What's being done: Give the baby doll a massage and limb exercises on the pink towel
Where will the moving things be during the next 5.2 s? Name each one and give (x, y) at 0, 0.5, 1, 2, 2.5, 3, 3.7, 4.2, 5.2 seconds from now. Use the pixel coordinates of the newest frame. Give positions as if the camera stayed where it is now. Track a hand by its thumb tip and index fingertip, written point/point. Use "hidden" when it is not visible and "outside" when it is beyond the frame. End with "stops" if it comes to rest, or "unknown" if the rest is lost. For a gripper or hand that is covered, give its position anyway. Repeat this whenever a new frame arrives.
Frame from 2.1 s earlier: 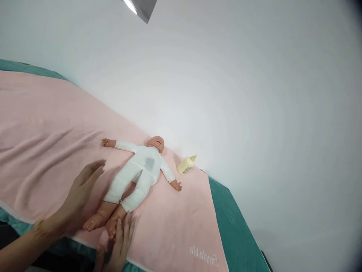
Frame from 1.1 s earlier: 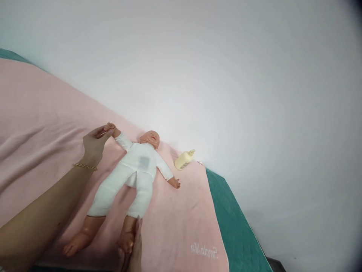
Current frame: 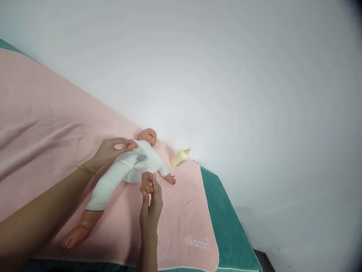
right hand: (147, 191)/(152, 175) (128, 241)/(133, 222) (125, 238)/(131, 222) (145, 185)/(151, 172) (127, 236)/(136, 217) (120, 241)/(129, 223) (147, 180)/(154, 168) (144, 194)/(150, 179) (128, 240)/(141, 222)

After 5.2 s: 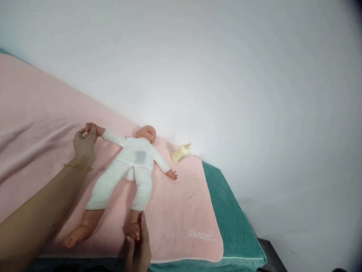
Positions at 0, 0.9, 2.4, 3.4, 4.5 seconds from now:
left hand: (95, 129)/(92, 129) (133, 157)/(134, 157) (97, 129)/(98, 126) (133, 154)/(132, 152) (98, 130)/(98, 128)
right hand: (132, 236)/(143, 218) (151, 171)/(157, 161) (123, 235)/(131, 219) (142, 180)/(149, 168) (131, 233)/(136, 216)

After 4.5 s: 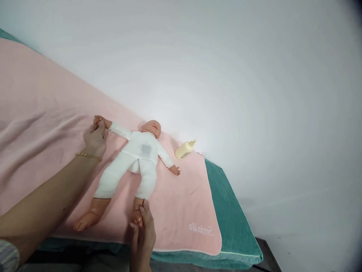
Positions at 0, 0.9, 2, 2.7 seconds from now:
left hand: (106, 122)/(106, 120) (139, 148)/(140, 149) unknown
right hand: (136, 222)/(141, 207) (152, 167)/(157, 156) (131, 225)/(139, 208) (149, 200)/(156, 184)

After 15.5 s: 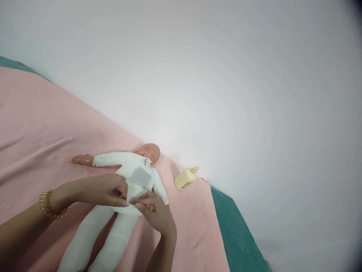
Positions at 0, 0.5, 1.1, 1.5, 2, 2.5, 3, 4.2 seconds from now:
right hand: (135, 202)/(128, 205) (133, 199)/(128, 206) (139, 191)/(130, 195) (141, 187)/(134, 189) (148, 177)/(146, 171) (150, 171)/(143, 174) (146, 171)/(139, 173) (144, 171)/(145, 164)

